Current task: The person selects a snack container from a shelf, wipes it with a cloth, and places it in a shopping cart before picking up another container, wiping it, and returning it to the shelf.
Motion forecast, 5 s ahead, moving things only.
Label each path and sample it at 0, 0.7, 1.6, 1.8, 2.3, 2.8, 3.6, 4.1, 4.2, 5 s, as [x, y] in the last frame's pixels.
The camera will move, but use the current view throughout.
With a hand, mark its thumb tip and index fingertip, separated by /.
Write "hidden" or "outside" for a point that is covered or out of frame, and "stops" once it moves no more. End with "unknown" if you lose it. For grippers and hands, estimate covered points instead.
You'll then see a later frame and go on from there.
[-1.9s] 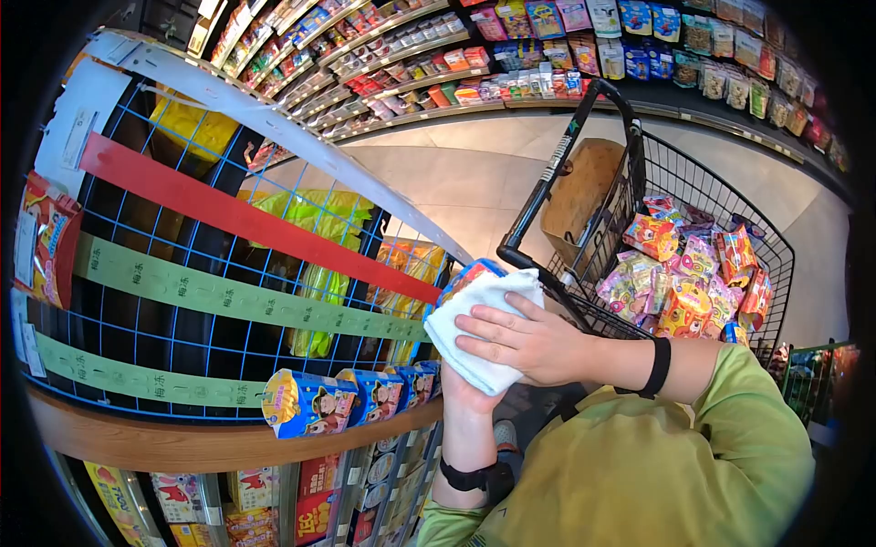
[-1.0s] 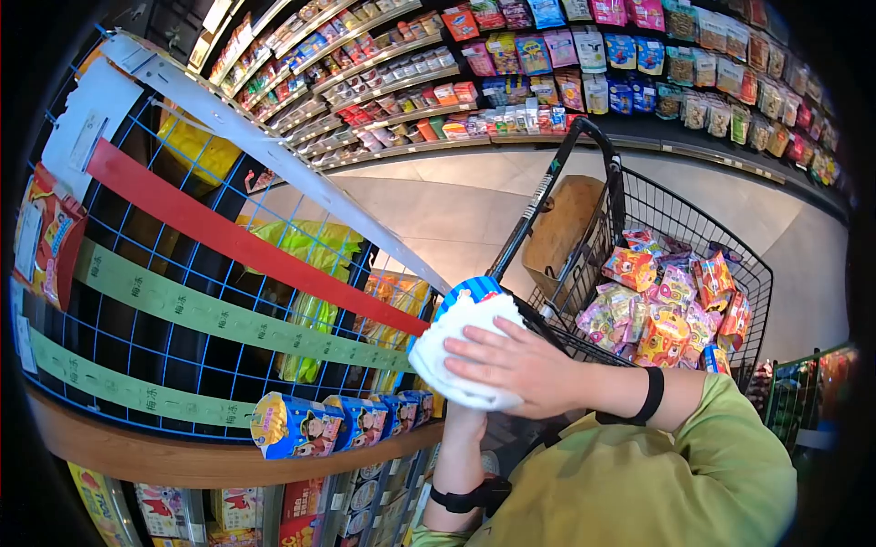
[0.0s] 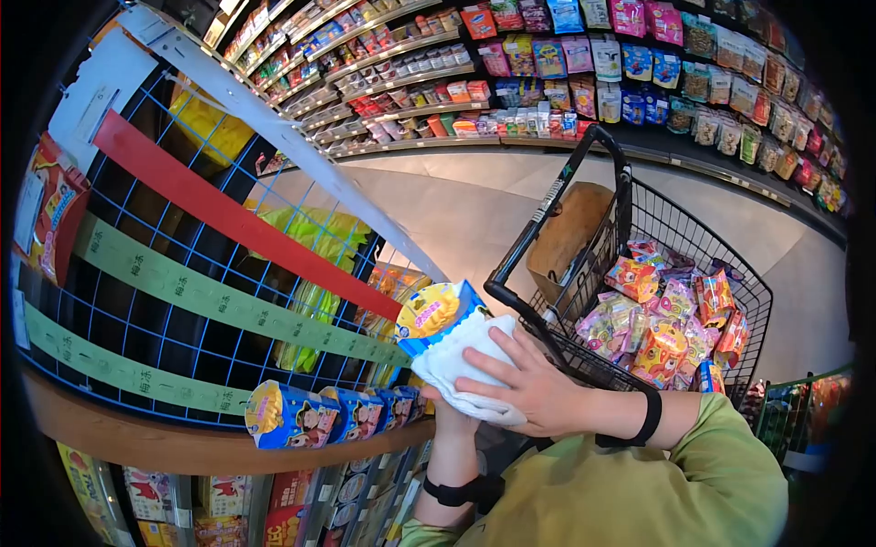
white cloth: [465, 366] [489, 348] [466, 369] [473, 375] [556, 302] [582, 293] [681, 331] hidden hidden hidden
blue cartoon fries-shaped snack box: [443, 332] [466, 384] [425, 345] [457, 339] [466, 339] [528, 335] [590, 296] [556, 305] [528, 325] [225, 412]
left hand: [418, 389]/[449, 329] [491, 422]/[477, 352] [412, 343]/[459, 320] [414, 344]/[467, 325] [448, 365]/[459, 327] [507, 374]/[519, 324] [581, 330]/[568, 287] [576, 349]/[547, 307] [549, 368]/[511, 318] [169, 441]/[154, 415]
right hand: [494, 419]/[461, 389] [502, 390]/[470, 345] [508, 384]/[468, 368] [511, 397]/[461, 388] [552, 350]/[543, 296] [587, 319]/[553, 297] [674, 347]/[677, 317] [596, 323]/[565, 277] [572, 339]/[539, 288] [253, 416]/[233, 353]

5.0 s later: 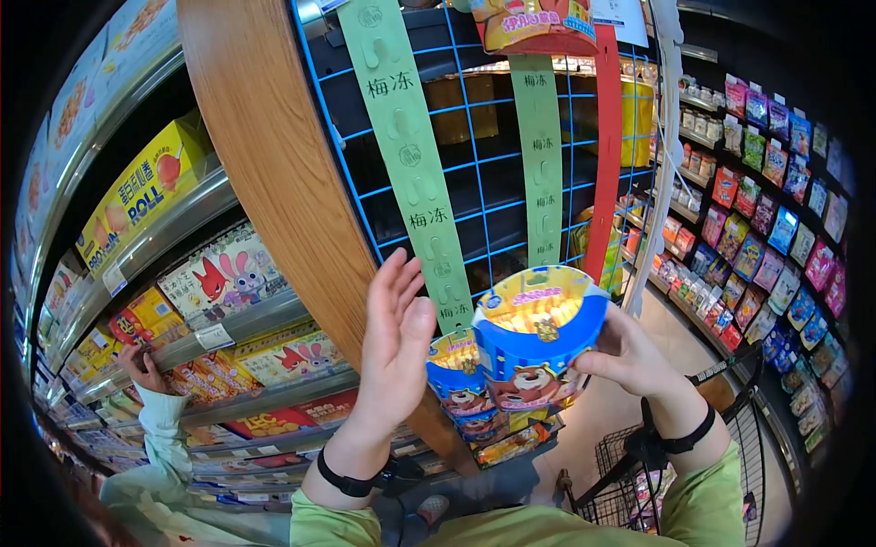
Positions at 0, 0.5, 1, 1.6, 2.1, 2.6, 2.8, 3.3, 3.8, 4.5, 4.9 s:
white cloth: hidden hidden hidden hidden [699, 529] [699, 529] [704, 524] [700, 529] [731, 528] hidden [727, 479]
blue cartoon fries-shaped snack box: [538, 339] [491, 325] [496, 338] [463, 324] [453, 310] stops
blue cartoon fries-shaped snack box: outside outside outside outside outside outside outside outside outside outside [717, 451]
left hand: [426, 302]/[401, 255] [437, 263]/[430, 235] [458, 259]/[455, 225] [443, 323]/[393, 256] [545, 413]/[544, 391] [687, 439]/[697, 424] [721, 479]/[726, 469] [740, 516]/[746, 506] [747, 514]/[757, 510] outside/[735, 546] [723, 463]/[719, 464]
right hand: [577, 367]/[567, 299] [529, 343]/[512, 281] [550, 334]/[516, 279] [507, 339]/[491, 293] [603, 399]/[596, 384] [696, 507]/[711, 497] [685, 532]/[703, 523] [690, 546]/[697, 537] [734, 543]/[735, 537] unknown

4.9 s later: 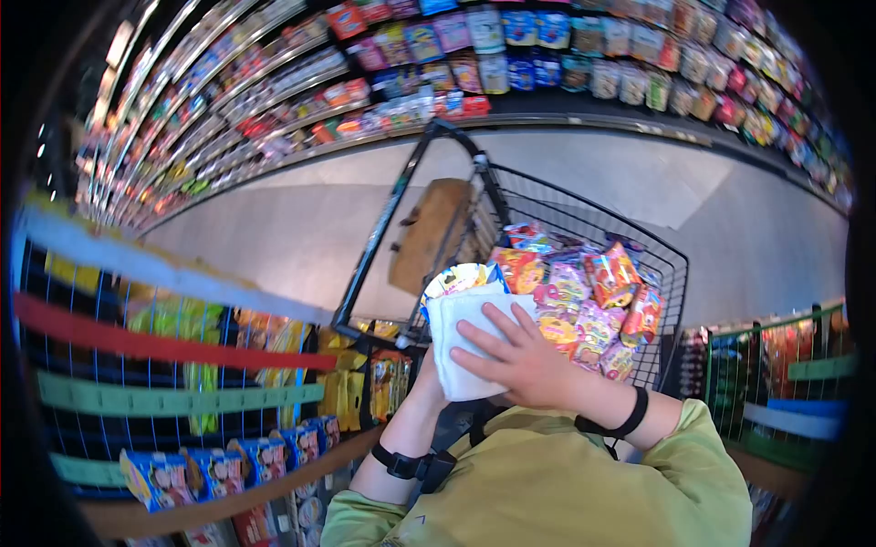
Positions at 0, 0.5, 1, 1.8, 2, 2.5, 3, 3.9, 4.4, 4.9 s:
white cloth: [472, 342] [401, 326] [301, 457] [308, 426] [298, 414] [301, 412] [273, 436] [351, 311] [273, 396] [278, 390]
blue cartoon fries-shaped snack box: [463, 290] [340, 414] [312, 453] [305, 409] [305, 429] [298, 434] [298, 448] [333, 370] [284, 414] [279, 405]
left hand: [452, 325]/[469, 310] [311, 447]/[325, 420] [323, 484]/[299, 452] [297, 434]/[301, 415] [288, 447]/[290, 428] [280, 464]/[263, 459] [303, 478]/[280, 448] [319, 408]/[316, 365] [284, 435]/[271, 395] [277, 434]/[266, 401]
right hand: [502, 375]/[463, 346] [390, 368]/[388, 349] [315, 483]/[277, 469] [338, 459]/[288, 448] [312, 449]/[284, 427] [289, 454]/[285, 432] [288, 475]/[258, 444] [347, 331]/[348, 330] [312, 431]/[257, 421] [304, 436]/[257, 402]

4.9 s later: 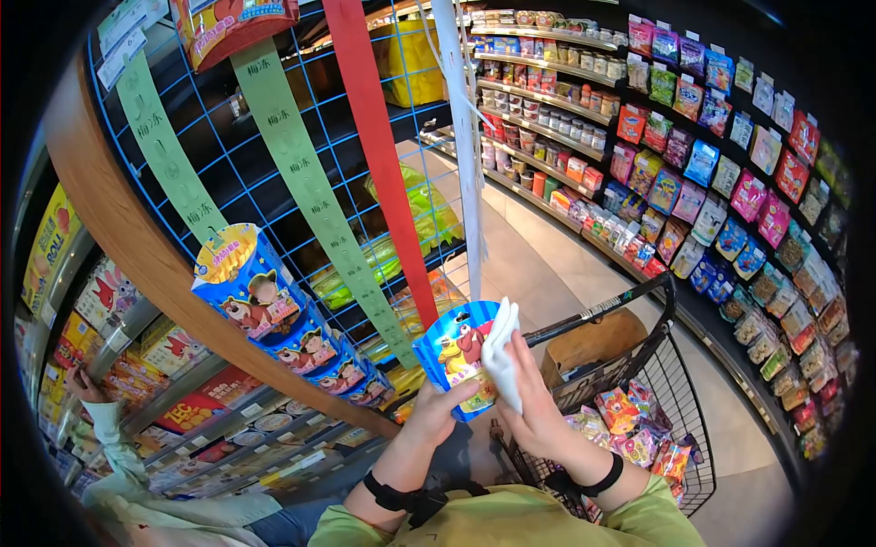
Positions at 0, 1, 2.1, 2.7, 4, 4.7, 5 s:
white cloth: [502, 354] [512, 348] [548, 348] [499, 373] [570, 351] [507, 351] [576, 329]
blue cartoon fries-shaped snack box: [460, 358] [465, 364] [430, 356] [442, 354] [523, 346] [469, 363] [471, 364]
left hand: [472, 384]/[470, 349] [475, 403]/[474, 359] [427, 361]/[434, 346] [429, 344]/[453, 340] [488, 382]/[457, 343] [432, 387]/[472, 354] [420, 377]/[468, 351]
right hand: [499, 405]/[504, 351] [505, 384]/[511, 346] [562, 360]/[553, 324] [508, 406]/[481, 383] [531, 359]/[535, 338] [515, 399]/[506, 355] [560, 362]/[566, 337]

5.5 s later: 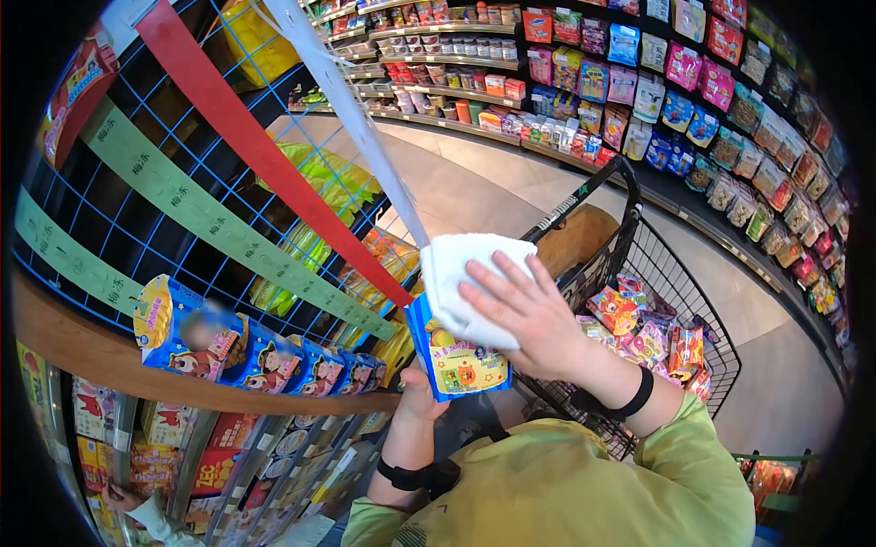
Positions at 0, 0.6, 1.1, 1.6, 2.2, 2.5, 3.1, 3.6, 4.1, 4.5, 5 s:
white cloth: [474, 284] [631, 345] hidden hidden hidden hidden hidden hidden hidden hidden [649, 342]
blue cartoon fries-shaped snack box: [458, 349] [466, 332] [468, 308] [294, 208] [90, 294] [89, 286] [94, 307] [92, 306] [91, 304] [112, 284] [112, 284]
left hand: [401, 373]/[449, 316] [432, 355]/[458, 314] [420, 324]/[436, 285] [261, 379]/[197, 299] unknown
right hand: [499, 342]/[463, 289] [633, 330]/[632, 326] [556, 363]/[536, 298] [286, 288]/[288, 203] [76, 313]/[90, 264] [73, 299]/[90, 258] [80, 325]/[95, 279] [99, 312]/[111, 268] [101, 312]/[110, 243] [450, 239]/[450, 147] [653, 366]/[660, 349]

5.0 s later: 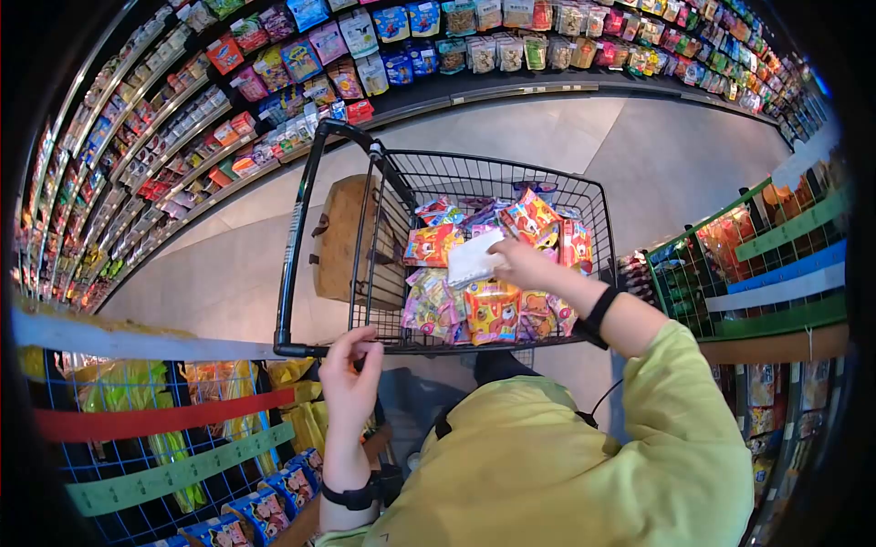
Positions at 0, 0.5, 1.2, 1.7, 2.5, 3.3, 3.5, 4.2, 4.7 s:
white cloth: [475, 257] [468, 224] [425, 246] [310, 405] [278, 488] [244, 446] [274, 463] [267, 444] [282, 394]
orange cartoon fries-shaped snack box: [491, 312] [497, 303] [400, 349] [285, 398] [262, 448] [225, 439] [232, 445] [235, 447] [265, 439]
left hand: [376, 347]/[370, 332] [488, 314]/[465, 298] [432, 283]/[421, 268] [336, 410]/[312, 391] [309, 463]/[278, 455] [232, 457]/[243, 424] [224, 465]/[236, 422] [239, 470]/[245, 435] [236, 460]/[256, 419]
right hand: [497, 273]/[492, 252] [480, 233]/[477, 227] [460, 270]/[423, 240] [342, 410]/[302, 409] [311, 478]/[262, 491] [286, 446]/[233, 455] [313, 460]/[269, 481] [301, 448]/[244, 444] [275, 437]/[266, 416]

